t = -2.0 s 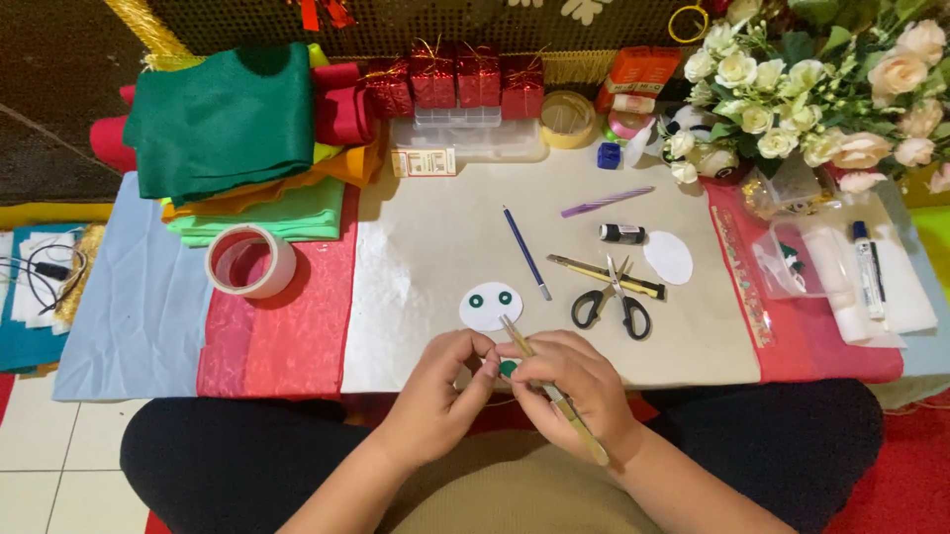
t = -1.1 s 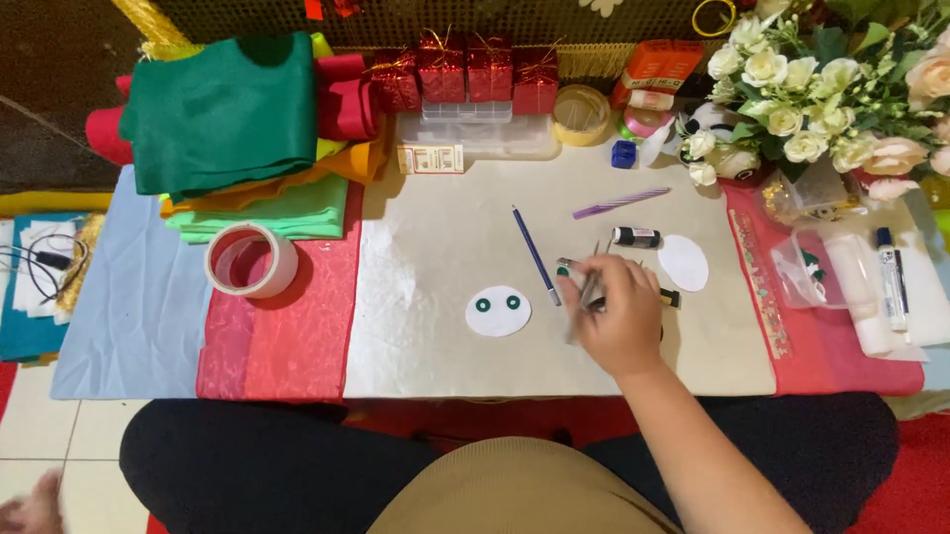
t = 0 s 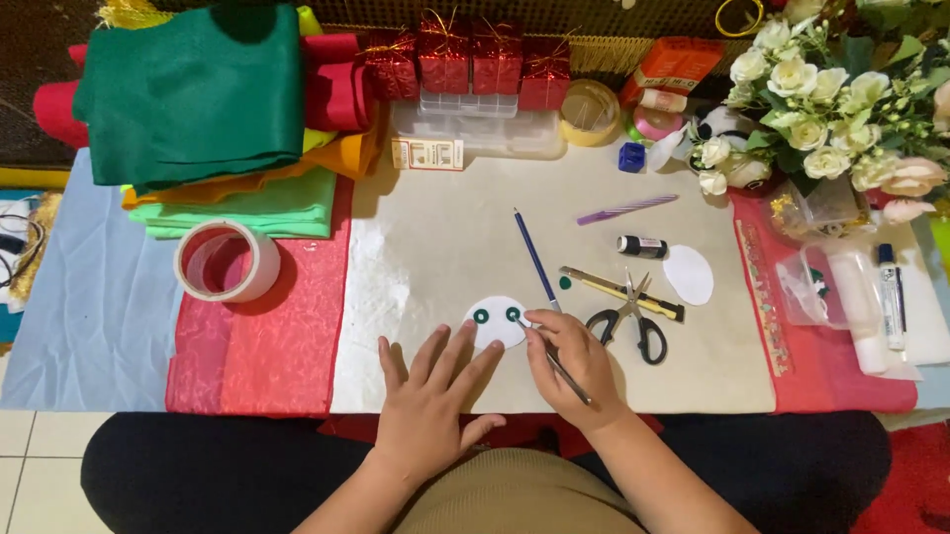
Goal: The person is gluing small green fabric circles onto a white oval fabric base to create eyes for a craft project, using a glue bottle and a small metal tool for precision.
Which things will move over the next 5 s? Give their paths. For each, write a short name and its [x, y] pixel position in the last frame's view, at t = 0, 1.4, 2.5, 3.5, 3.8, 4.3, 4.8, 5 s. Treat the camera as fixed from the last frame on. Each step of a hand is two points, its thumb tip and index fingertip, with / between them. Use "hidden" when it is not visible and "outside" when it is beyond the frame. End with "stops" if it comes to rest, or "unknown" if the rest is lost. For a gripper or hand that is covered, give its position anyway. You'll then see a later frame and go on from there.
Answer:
metal tweezers: [557, 363] [527, 365] [660, 371] [535, 338] [623, 334] [617, 281] [636, 393] [615, 410]
left hand: [509, 419]/[497, 343] [510, 421]/[499, 345] [520, 392]/[480, 316] [511, 394]/[484, 315] [482, 393]/[440, 302] [282, 421]/[292, 453] [462, 452]/[435, 391] [467, 457]/[430, 394]
right hand: [529, 339]/[531, 315] [509, 351]/[504, 354] [633, 354]/[637, 346] [529, 361]/[526, 348] [599, 332]/[601, 305] [630, 292]/[604, 261] [601, 381]/[591, 373] [584, 397]/[579, 392]

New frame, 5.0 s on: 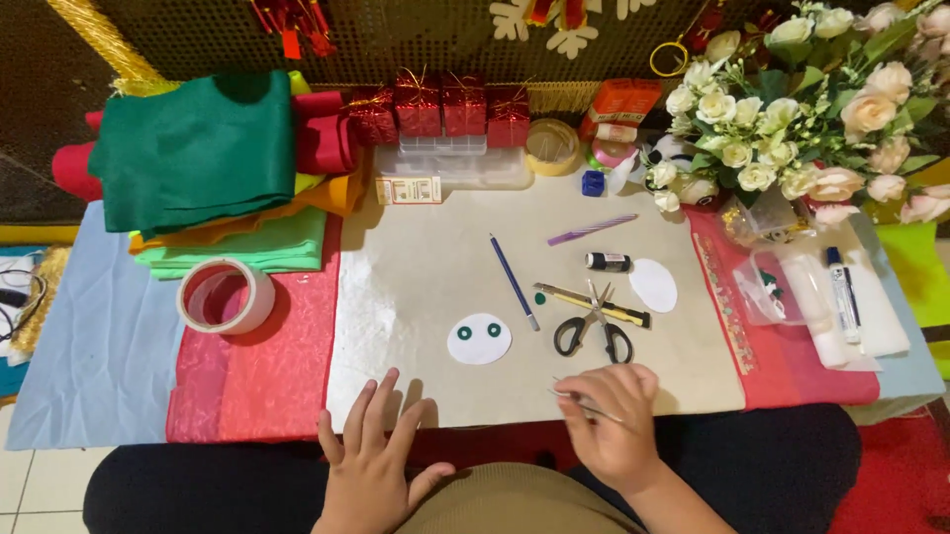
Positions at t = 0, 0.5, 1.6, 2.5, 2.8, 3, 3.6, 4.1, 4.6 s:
metal tweezers: [591, 408] [577, 401] [562, 399] [559, 400] [554, 391] [561, 397] [587, 410] [549, 385] [573, 415]
right hand: [561, 397]/[558, 394] [549, 396]/[548, 393] [538, 394]/[537, 391] [539, 394]/[537, 384] [536, 387]/[533, 393] [545, 397]/[545, 401] [558, 395]/[553, 401] [529, 384]/[531, 390] [555, 410]/[552, 418]

